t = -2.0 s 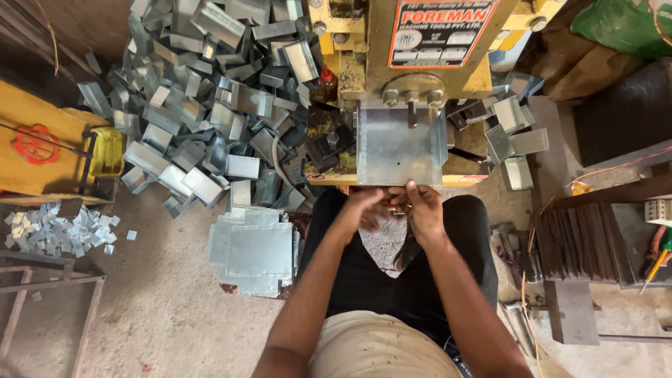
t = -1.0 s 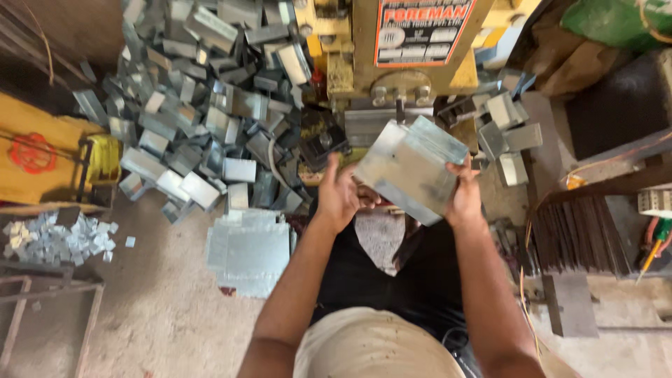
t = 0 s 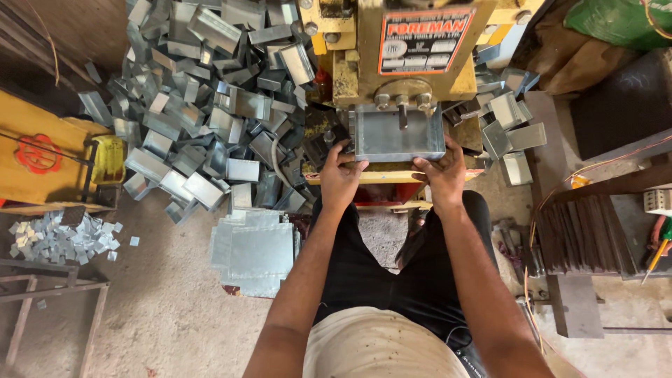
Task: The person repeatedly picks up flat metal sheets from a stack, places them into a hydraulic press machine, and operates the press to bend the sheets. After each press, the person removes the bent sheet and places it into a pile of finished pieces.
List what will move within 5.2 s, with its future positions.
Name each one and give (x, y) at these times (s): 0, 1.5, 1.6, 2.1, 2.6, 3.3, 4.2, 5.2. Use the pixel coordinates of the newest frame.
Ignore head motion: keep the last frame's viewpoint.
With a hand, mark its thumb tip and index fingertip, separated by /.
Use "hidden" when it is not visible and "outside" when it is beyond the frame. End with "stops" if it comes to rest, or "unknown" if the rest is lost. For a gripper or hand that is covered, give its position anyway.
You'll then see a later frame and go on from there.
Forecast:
galvanized metal sheet with folded edges: (398, 134) (505, 87) (548, 91) stops
notched galvanized metal sheet: (257, 252) (257, 252) (256, 250) (359, 200) (402, 166) (396, 153) (430, 156) (398, 155)
left hand: (365, 163)/(346, 142) (291, 252)/(282, 241) (284, 247)/(275, 237) (306, 201)/(304, 186) (362, 195)/(368, 190) (342, 165)/(362, 173) (389, 190)/(385, 166) (354, 185)/(350, 173)
right hand: (419, 160)/(440, 138) (511, 163)/(495, 161) (500, 169)/(487, 167) (436, 217)/(411, 205) (448, 183)/(452, 165) (459, 160)/(446, 155) (419, 227)/(405, 234) (451, 188)/(448, 171)

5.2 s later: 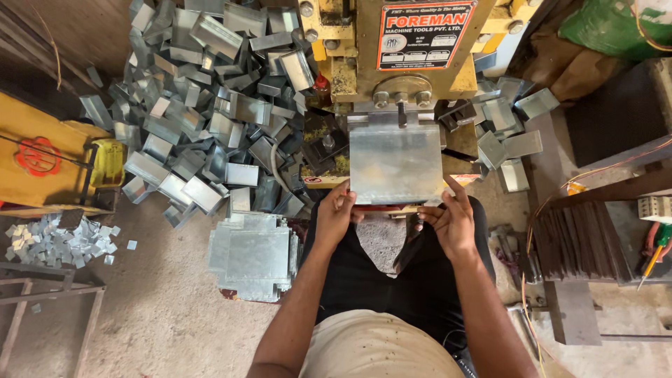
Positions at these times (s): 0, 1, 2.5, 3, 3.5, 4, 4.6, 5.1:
notched galvanized metal sheet: (396, 164) (413, 134) (395, 149) (397, 136) (406, 154) (399, 139) (403, 136) (407, 181)
left hand: (353, 193)/(349, 180) (332, 173)/(360, 174) (387, 204)/(388, 209) (407, 155)/(406, 169) (316, 171)/(359, 164) (366, 168)/(356, 147) (382, 175)/(352, 133) (370, 237)/(367, 207)
right hand: (448, 196)/(445, 179) (481, 167)/(445, 163) (406, 184)/(398, 185) (450, 171)/(423, 175) (430, 167)/(448, 154) (409, 168)/(436, 141) (415, 161)/(456, 136) (461, 183)/(452, 179)

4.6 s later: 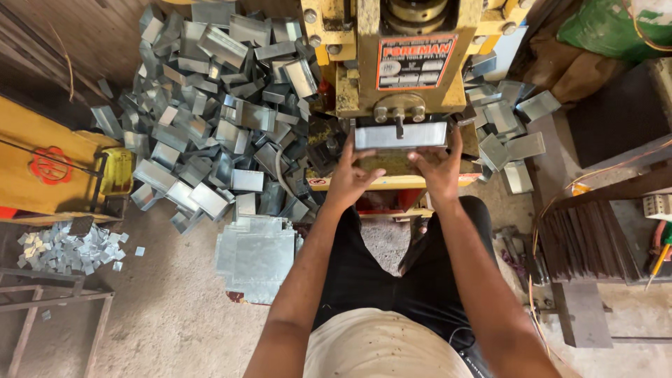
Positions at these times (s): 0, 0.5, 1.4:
notched galvanized metal sheet: (401, 135) (407, 180) hidden
left hand: (382, 174)/(352, 134) (371, 235)/(368, 206) (293, 256)/(280, 239)
right hand: (414, 159)/(454, 134) (460, 180)/(452, 176) (498, 183)/(474, 183)

